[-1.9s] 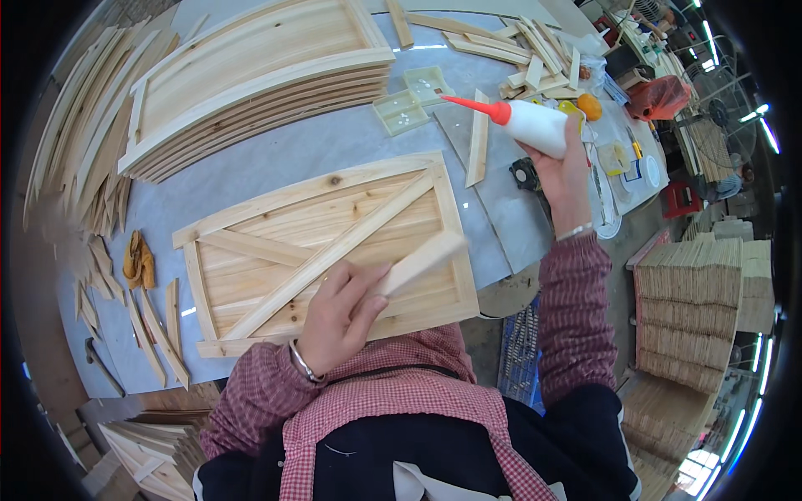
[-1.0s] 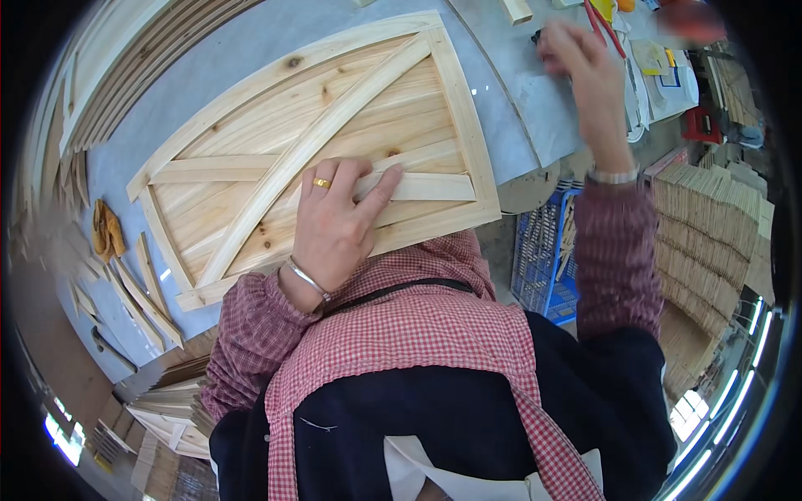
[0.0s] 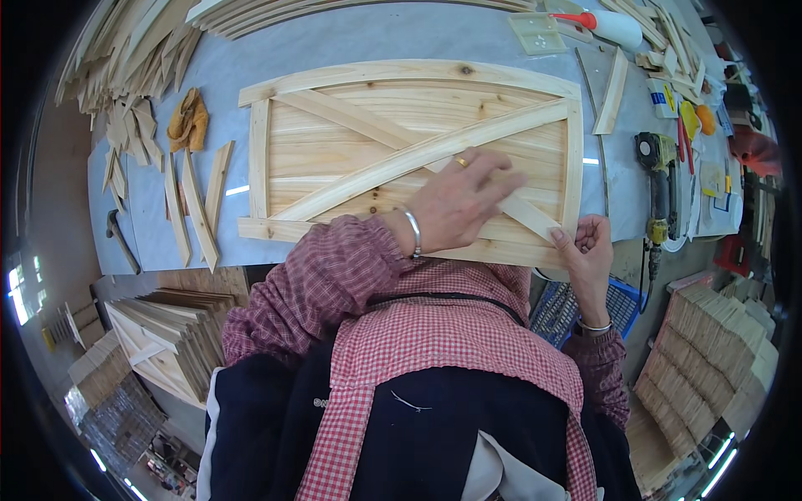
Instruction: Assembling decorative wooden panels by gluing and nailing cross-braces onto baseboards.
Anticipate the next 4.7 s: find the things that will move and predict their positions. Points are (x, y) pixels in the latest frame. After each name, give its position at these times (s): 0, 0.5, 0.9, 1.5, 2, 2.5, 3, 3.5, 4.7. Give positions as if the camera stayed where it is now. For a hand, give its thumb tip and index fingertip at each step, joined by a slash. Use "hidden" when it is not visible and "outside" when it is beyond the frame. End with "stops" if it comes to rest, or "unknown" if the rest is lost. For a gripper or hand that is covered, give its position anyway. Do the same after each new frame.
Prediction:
short wooden brace strip: (504, 202) (495, 195) stops
left hand: (490, 206)/(514, 180) (421, 171)/(411, 127) (418, 170)/(408, 127) (421, 174)/(414, 131) (414, 164)/(411, 123) (417, 166)/(408, 123) (426, 168)/(416, 124) (426, 172)/(411, 129) (421, 169)/(405, 128)
right hand: (556, 229)/(577, 224) (558, 230)/(578, 226) (514, 210)/(519, 183) (475, 190)/(467, 166) (549, 270)/(561, 224) (548, 267)/(570, 220) (555, 230)/(577, 214) (539, 157)/(552, 120) (655, 197)/(657, 205)

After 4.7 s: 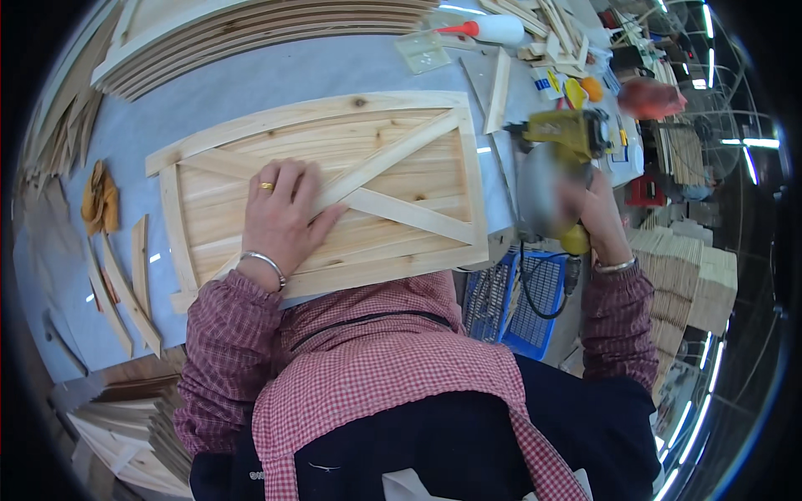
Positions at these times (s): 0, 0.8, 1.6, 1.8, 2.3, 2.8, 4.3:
yellow pneumatic nail gun: (561, 150) (494, 149) (447, 177) (510, 196) (530, 223) (506, 214) (291, 110)
left hand: (336, 206)/(314, 169) (340, 204)/(319, 166) (349, 203)/(326, 165) (346, 201)/(326, 162) (328, 191)/(312, 157) (339, 195)/(321, 162) (217, 163)/(193, 128)
right hand: (560, 173)/(562, 179) (485, 184)/(496, 188) (436, 236)/(446, 217) (494, 244)/(496, 228) (516, 256)/(518, 256) (494, 257)/(497, 248) (287, 172)/(308, 151)

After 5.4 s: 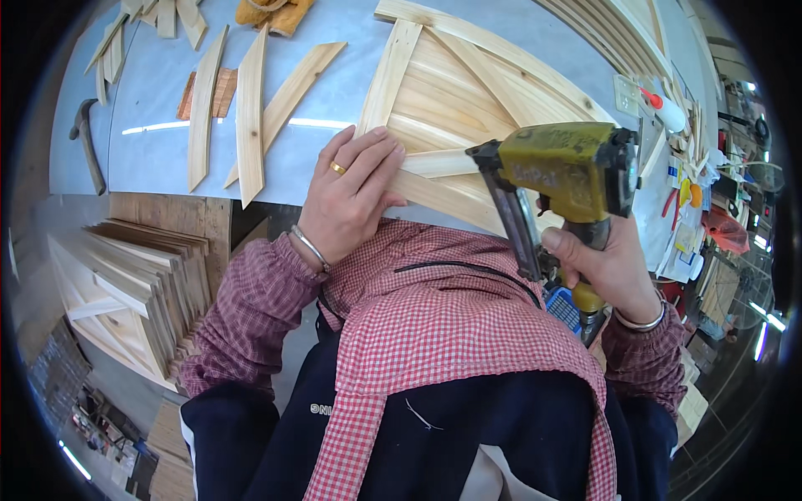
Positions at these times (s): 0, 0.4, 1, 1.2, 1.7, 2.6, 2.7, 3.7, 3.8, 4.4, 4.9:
short wooden brace strip: (559, 197) (559, 197) (559, 197) (559, 197) (550, 209) (243, 97) (46, 237) (62, 282) (62, 282) hidden hidden
wooden panel with X brace: (495, 132) (495, 132) (495, 132) (505, 147) (491, 145) (177, 178) (118, 300) (90, 314) stops
yellow pneumatic nail gun: (564, 182) (507, 194) (665, 238) (679, 269) (654, 232) (654, 216) stops
framed wooden panel: hidden hidden hidden hidden outside outside outside outside outside (558, 42) (512, 150)
left hand: (400, 200)/(401, 150) (394, 197)/(402, 152) (386, 196)/(402, 160) (387, 196)/(405, 170) (500, 76)/(511, 44) (103, 335)/(98, 335) (115, 390)/(117, 389) (114, 369)/(122, 371) (112, 367)/(118, 368) (114, 267)/(98, 251) (410, 203)/(425, 168)
right hand: (547, 235)/(547, 208) (493, 249)/(497, 206) (638, 261)/(634, 263) (656, 282)/(650, 284) (640, 242)/(662, 238) (657, 197)/(671, 193) (656, 184)/(668, 176) (625, 42)/(639, 20) (618, 37)/(630, 14) (632, 177)/(629, 144) (543, 262)/(554, 233)

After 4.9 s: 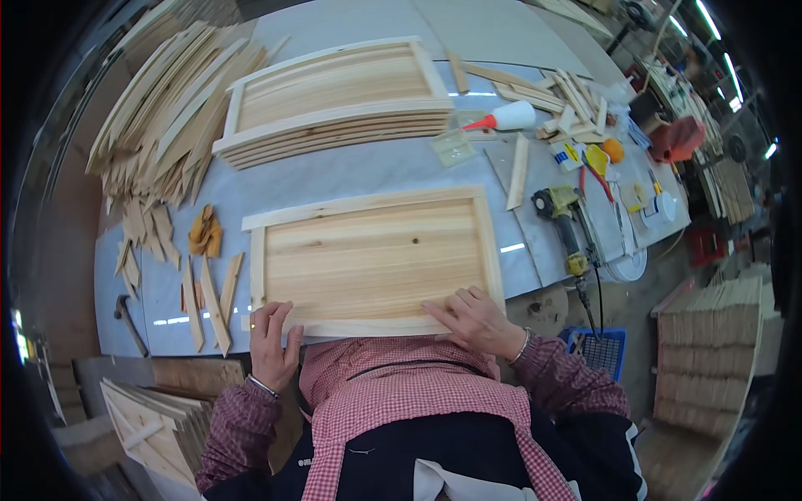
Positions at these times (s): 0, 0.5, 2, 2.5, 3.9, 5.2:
white glue bottle with red nozzle: (511, 116) (511, 116) (512, 125) (566, 121) (596, 210) (508, 221)
long wooden brace strip: hidden hidden (161, 130) (355, 243) (337, 269) (247, 192)
left hand: (296, 329)/(291, 307) (231, 209)/(222, 195) (140, 208)/(130, 194) (294, 288)/(291, 260) (333, 281)/(322, 262) (219, 169)/(232, 139)
right hand: (444, 330)/(429, 304) (555, 196)/(557, 187) (540, 134)/(522, 106) (575, 145)/(589, 126) (639, 212)/(621, 192) (564, 211)/(548, 187)

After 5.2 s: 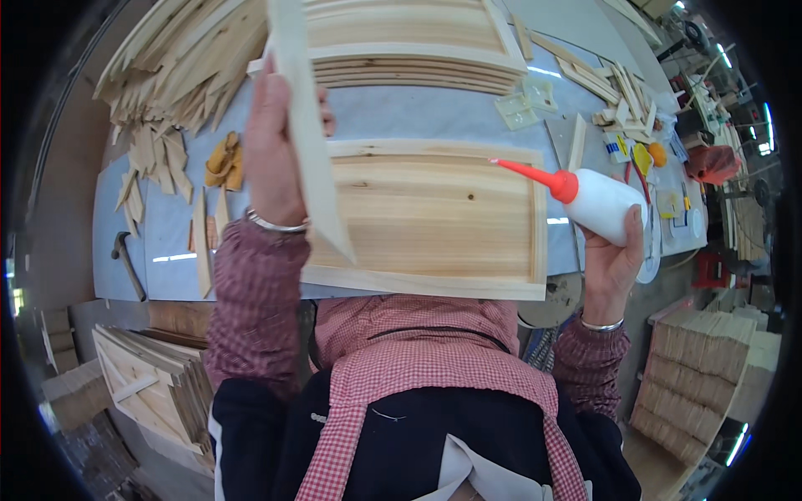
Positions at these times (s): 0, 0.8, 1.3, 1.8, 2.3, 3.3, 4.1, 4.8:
white glue bottle with red nozzle: (601, 204) (598, 201) (602, 199) (654, 190) (557, 210) (562, 195) (582, 100) (602, 46)
long wooden brace strip: (301, 113) (370, 114) (341, 126) (321, 132) (387, 134) (401, 128) (432, 117) (449, 111)
left hand: (271, 78)/(289, 48) (340, 66)/(370, 51) (307, 70)/(348, 66) (293, 88)/(326, 87) (359, 77)/(403, 97) (375, 80)/(413, 76) (404, 112)/(433, 87) (403, 133)/(438, 113)
right hand: (637, 206)/(619, 177) (625, 234)/(610, 177) (632, 221)/(614, 168) (669, 194)/(700, 158) (596, 199)/(574, 173) (596, 188)/(589, 157) (612, 93)/(612, 86) (627, 39)/(630, 45)

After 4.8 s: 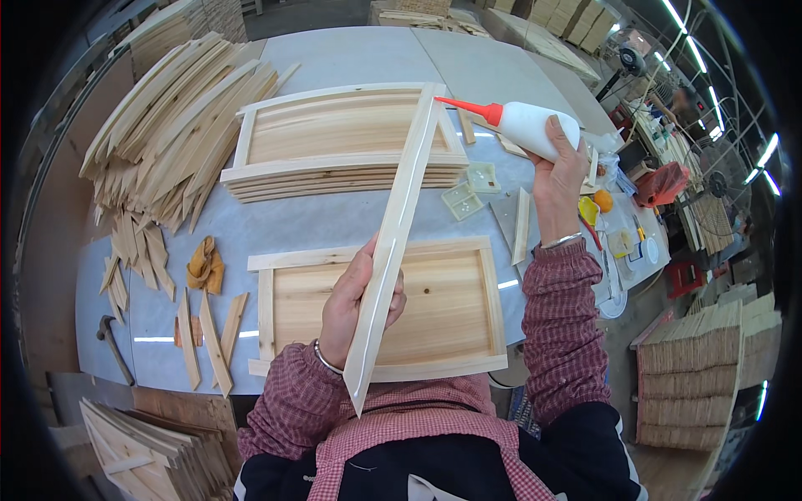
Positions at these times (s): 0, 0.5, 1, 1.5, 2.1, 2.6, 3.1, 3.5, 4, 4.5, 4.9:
white glue bottle with red nozzle: (533, 128) (551, 155) (517, 259) (520, 262) (528, 263) (533, 257) (535, 256) (535, 256) (535, 264) (536, 262) (532, 257)
long wooden brace strip: (396, 232) (371, 238) (394, 312) (394, 307) (378, 312) (369, 320) (368, 323) (358, 328) stops
left hand: (359, 253)/(388, 228) (338, 279)/(354, 255) (349, 346)/(357, 320) (368, 328)/(375, 303) (368, 327)/(374, 302) (379, 326)/(381, 303) (382, 325)/(381, 302) (213, 341)/(208, 327) (203, 339)/(199, 339) (153, 286)/(149, 290) (154, 278)/(149, 288)
right hand: (554, 117)/(559, 117) (579, 154)/(563, 147) (547, 255)/(525, 245) (549, 260)/(527, 248) (550, 259)/(529, 245) (552, 254)/(533, 240) (550, 255)/(534, 240) (550, 252)/(535, 240) (551, 257)/(535, 247) (555, 254)/(536, 248) (552, 249)/(533, 243)

